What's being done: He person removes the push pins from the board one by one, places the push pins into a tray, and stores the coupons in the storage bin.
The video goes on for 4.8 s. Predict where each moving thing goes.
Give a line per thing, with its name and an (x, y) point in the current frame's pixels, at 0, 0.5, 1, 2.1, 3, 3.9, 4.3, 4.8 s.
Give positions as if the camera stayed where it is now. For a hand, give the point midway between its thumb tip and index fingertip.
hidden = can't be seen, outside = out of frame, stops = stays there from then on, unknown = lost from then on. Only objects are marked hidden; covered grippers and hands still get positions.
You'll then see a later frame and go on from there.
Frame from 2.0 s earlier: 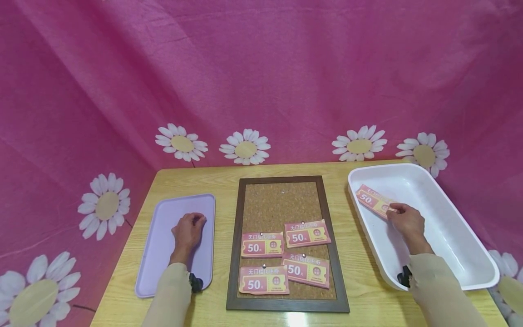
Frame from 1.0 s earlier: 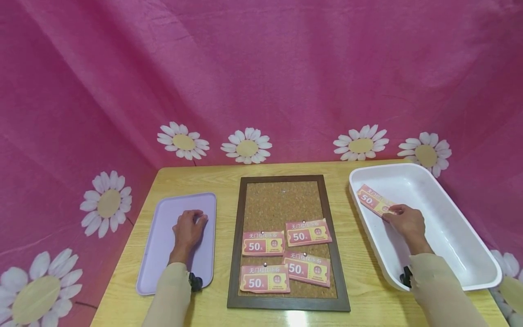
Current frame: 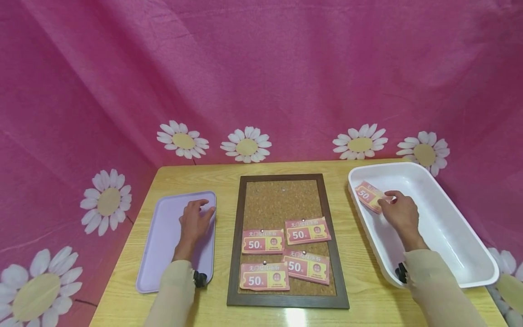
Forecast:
left hand: (217, 203) (223, 203) (227, 203) (239, 206) (244, 207) (251, 212) (255, 215) (261, 219)
right hand: (382, 196) (372, 191) (356, 185) (324, 189) (304, 205) (290, 218) (286, 222) (282, 230)

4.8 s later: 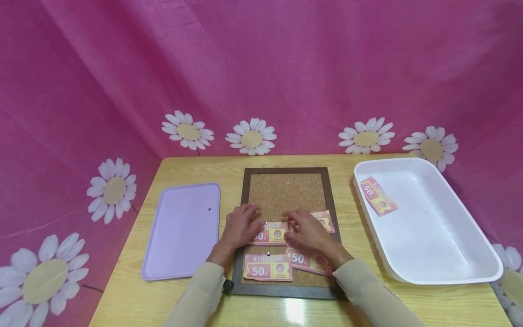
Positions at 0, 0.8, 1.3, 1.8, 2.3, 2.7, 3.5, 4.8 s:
left hand: (265, 212) (272, 220) stops

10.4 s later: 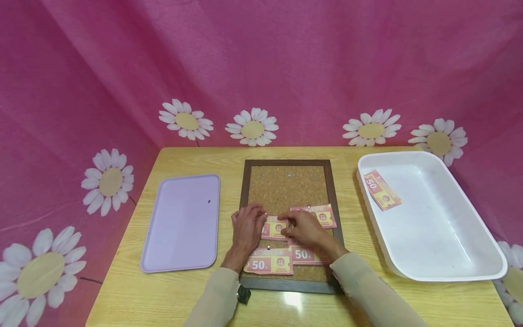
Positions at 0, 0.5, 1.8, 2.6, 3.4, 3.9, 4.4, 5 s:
pink and yellow coupon: (273, 228) (274, 227) (301, 207) (327, 201) (344, 198) (357, 198) (371, 198) (383, 198)
small metal push pin: (266, 213) (264, 211) (256, 206) (236, 203) (222, 205) (215, 208) (208, 212) (201, 218)
left hand: (269, 211) (268, 209) (260, 202) (241, 200) (228, 202) (221, 206) (214, 209) (206, 214)
right hand: (282, 222) (285, 220) (316, 199) (345, 195) (360, 196) (374, 197) (387, 199) (398, 203)

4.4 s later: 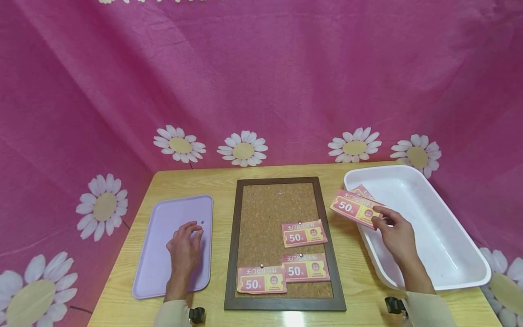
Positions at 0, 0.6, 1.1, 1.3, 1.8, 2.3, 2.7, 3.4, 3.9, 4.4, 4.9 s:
pink and yellow coupon: (357, 209) (368, 208) (373, 210) (376, 210) (376, 212) (375, 218) (374, 224) (370, 221) (372, 216) stops
small metal push pin: (201, 230) (194, 236) (191, 240) (191, 242) (190, 244) (189, 245) (189, 244) hidden hidden hidden hidden
left hand: (207, 227) (200, 232) (197, 236) (196, 237) (195, 240) (194, 242) (195, 242) (195, 241) (193, 230) (202, 226) (215, 226)
right hand: (372, 209) (383, 213) (387, 216) (388, 217) (387, 221) (386, 225) (385, 229) (380, 235) (378, 222) (369, 220) (354, 220)

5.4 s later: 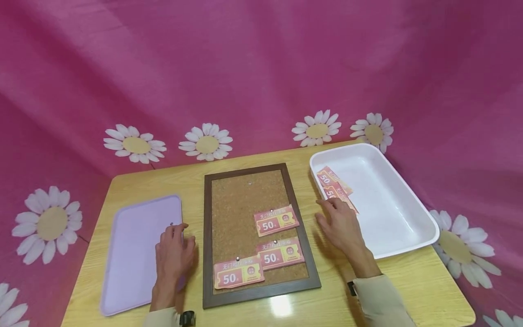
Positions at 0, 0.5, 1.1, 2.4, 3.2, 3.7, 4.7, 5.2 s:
left hand: (197, 228) (212, 224) (229, 218) (255, 212) (268, 210) (271, 208) stops
right hand: (318, 206) (306, 208) (295, 213) (290, 215) (289, 212) (287, 214) stops

